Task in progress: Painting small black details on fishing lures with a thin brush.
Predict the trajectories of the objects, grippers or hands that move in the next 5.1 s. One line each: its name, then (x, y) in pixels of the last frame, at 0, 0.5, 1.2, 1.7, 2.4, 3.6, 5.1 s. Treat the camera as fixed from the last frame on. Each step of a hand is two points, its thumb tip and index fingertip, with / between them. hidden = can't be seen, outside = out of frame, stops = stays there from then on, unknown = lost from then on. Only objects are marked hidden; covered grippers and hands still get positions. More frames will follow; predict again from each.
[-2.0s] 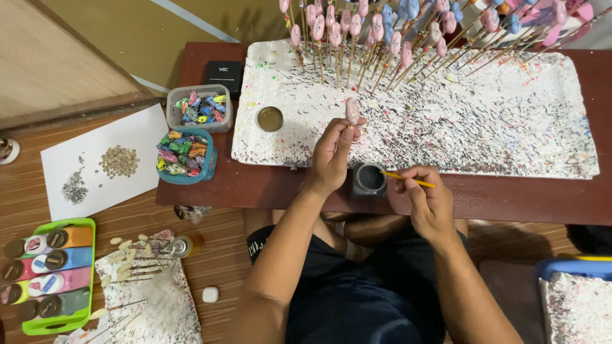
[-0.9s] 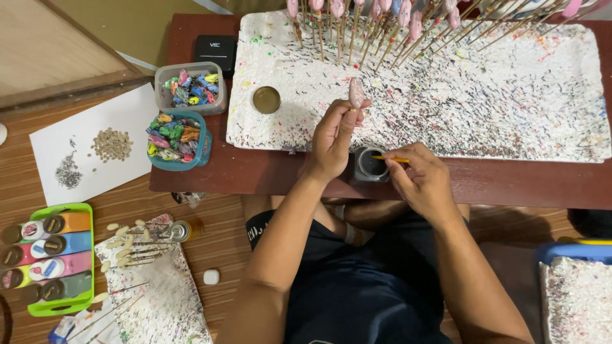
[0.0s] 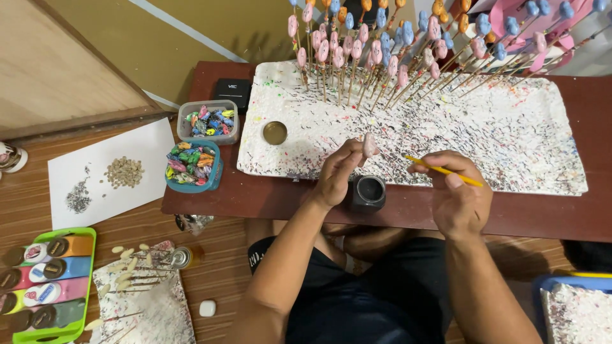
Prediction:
thin yellow paintbrush: (443, 171) (430, 180) (425, 187) (427, 186) (431, 184) (426, 192) (401, 187)
pink lure on a wooden stick: (369, 145) (378, 163) (382, 163) (384, 163) (384, 166) (384, 166) (336, 107)
left hand: (357, 154)/(371, 154) (366, 170)/(381, 168) (370, 170)/(382, 170) (372, 171)/(384, 170) (373, 172)/(390, 169) (371, 172)/(383, 170) (336, 140)/(347, 128)
right hand: (454, 177)/(435, 163) (416, 176)/(410, 172) (406, 180)/(404, 177) (406, 178)/(405, 174) (410, 176)/(411, 172) (407, 182)/(405, 179) (398, 187)/(397, 185)

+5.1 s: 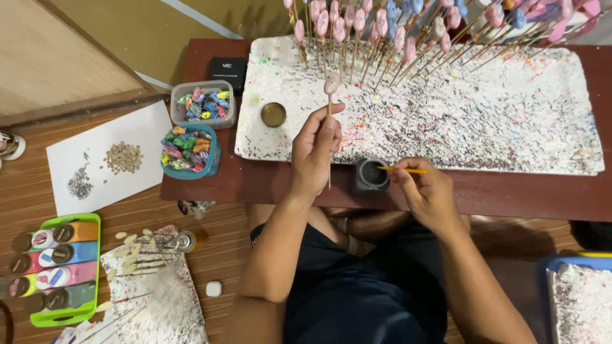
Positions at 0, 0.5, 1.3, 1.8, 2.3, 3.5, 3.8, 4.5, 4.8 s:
thin yellow paintbrush: (403, 170) (395, 170) (451, 162) (467, 169) (458, 167) (455, 159) (445, 174) (456, 170) (407, 173)
pink lure on a wooden stick: (332, 85) (336, 100) (372, 114) (396, 135) (403, 141) (405, 147) (405, 146) (361, 122) (342, 113)
left hand: (332, 122)/(344, 109) (333, 136)/(347, 123) (369, 152)/(384, 141) (404, 170)/(416, 162) (411, 175)/(427, 170) (415, 180)/(430, 176) (413, 181)/(426, 173) (364, 155)/(375, 155) (333, 145)/(354, 141)
right hand: (399, 170)/(398, 168) (392, 173)/(391, 166) (455, 159)/(449, 156) (466, 168)/(459, 163) (452, 165)/(452, 159) (448, 155)/(444, 150) (436, 166)/(436, 163) (461, 170)/(448, 161) (406, 173)/(403, 170)

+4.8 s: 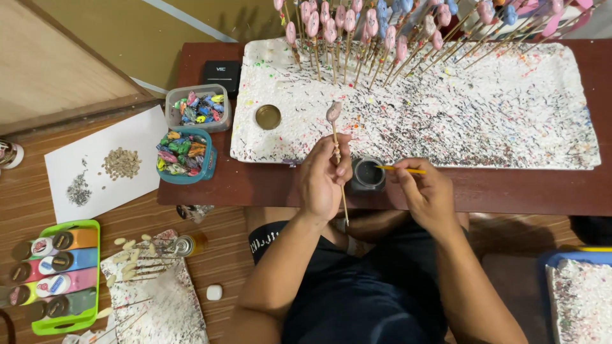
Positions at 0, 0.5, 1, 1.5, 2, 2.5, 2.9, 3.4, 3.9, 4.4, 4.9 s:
thin yellow paintbrush: (402, 170) (387, 170) (409, 163) (436, 170) (420, 169) (425, 169) (424, 171) (405, 178) (416, 169) (441, 111) (417, 77)
pink lure on a wooden stick: (334, 112) (333, 111) (345, 115) (381, 142) (384, 145) (384, 146) (385, 147) (383, 147) (356, 115) (485, 60) (459, 31)
left hand: (325, 144)/(347, 139) (328, 148)/(348, 138) (344, 151)/(361, 140) (400, 169)/(415, 157) (403, 173)/(412, 162) (404, 174)/(415, 161) (405, 175)/(414, 166) (399, 173)/(409, 172) (375, 146)/(379, 132) (349, 103)/(346, 92) (347, 109)/(343, 102)
right hand: (400, 170)/(397, 167) (384, 173)/(384, 166) (413, 163)/(407, 160) (425, 166)/(423, 158) (407, 165)/(410, 156) (412, 163)/(415, 157) (413, 166)/(416, 160) (392, 171)/(393, 164) (400, 173)/(405, 163) (429, 109)/(431, 103) (411, 72)/(414, 66)

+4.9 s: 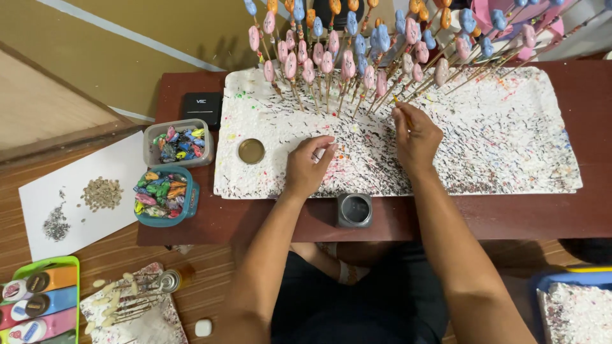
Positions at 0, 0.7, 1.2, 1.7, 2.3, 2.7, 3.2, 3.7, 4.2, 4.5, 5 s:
thin yellow paintbrush: (403, 115) (398, 115) (394, 115) (395, 116) (395, 112) (398, 113) (397, 113) (394, 115) stops
pink lure on a wooden stick: (441, 72) (432, 73) (429, 78) (426, 76) (428, 77) (440, 79) (438, 78) (431, 75) (418, 77) stops
right hand: (396, 110)/(400, 104) (392, 109)/(394, 104) (390, 111)/(393, 106) (388, 112)/(391, 107) (389, 111)/(392, 106) (393, 110)/(395, 107) (392, 111)/(395, 107) (389, 112)/(391, 108) stops

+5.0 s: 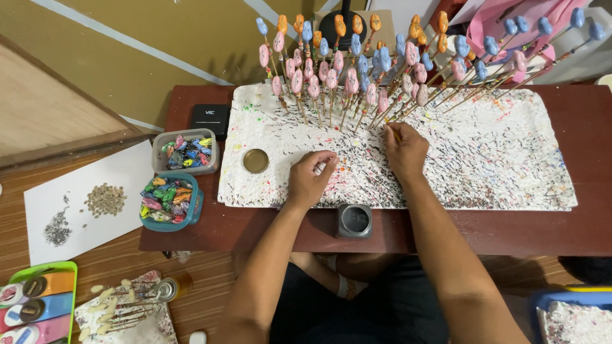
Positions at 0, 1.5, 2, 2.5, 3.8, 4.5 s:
thin yellow paintbrush: (393, 131) (407, 176) (420, 200) (507, 256) outside (587, 283)
left hand: (335, 161)/(333, 155) (336, 159)/(334, 154) (337, 158)/(335, 155) (391, 182)/(391, 168) outside (532, 267)/(541, 248)
right hand: (387, 128)/(390, 126) (412, 175)/(413, 173) (421, 202)/(421, 196) (495, 255)/(502, 243) outside (566, 288)/(566, 287)

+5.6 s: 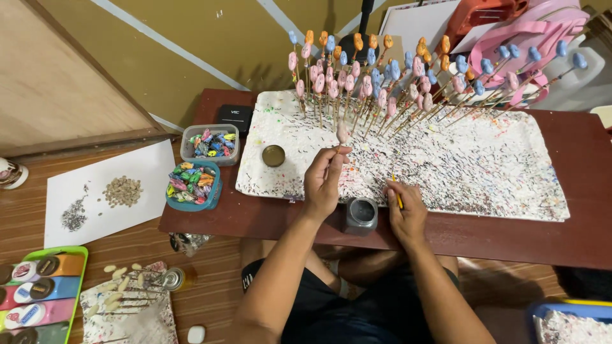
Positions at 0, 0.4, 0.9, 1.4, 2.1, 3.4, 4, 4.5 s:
thin yellow paintbrush: (397, 194) (393, 194) (393, 194) (393, 194) (393, 194) (407, 195) (416, 196) (406, 214)
pink lure on a wooden stick: (342, 133) (342, 134) (342, 139) (342, 141) (340, 141) (336, 151) stops
left hand: (339, 158)/(348, 151) (340, 158)/(350, 152) (340, 161)/(352, 156) (340, 163)/(352, 159) (339, 163)/(349, 161) (336, 167)/(347, 164) stops
right hand: (389, 192)/(388, 182) (386, 194)/(384, 185) (384, 193)/(383, 184) (384, 193)/(383, 184) (385, 193)/(383, 184) (410, 195)/(405, 188) (434, 196)/(427, 198) (414, 209)/(409, 209)

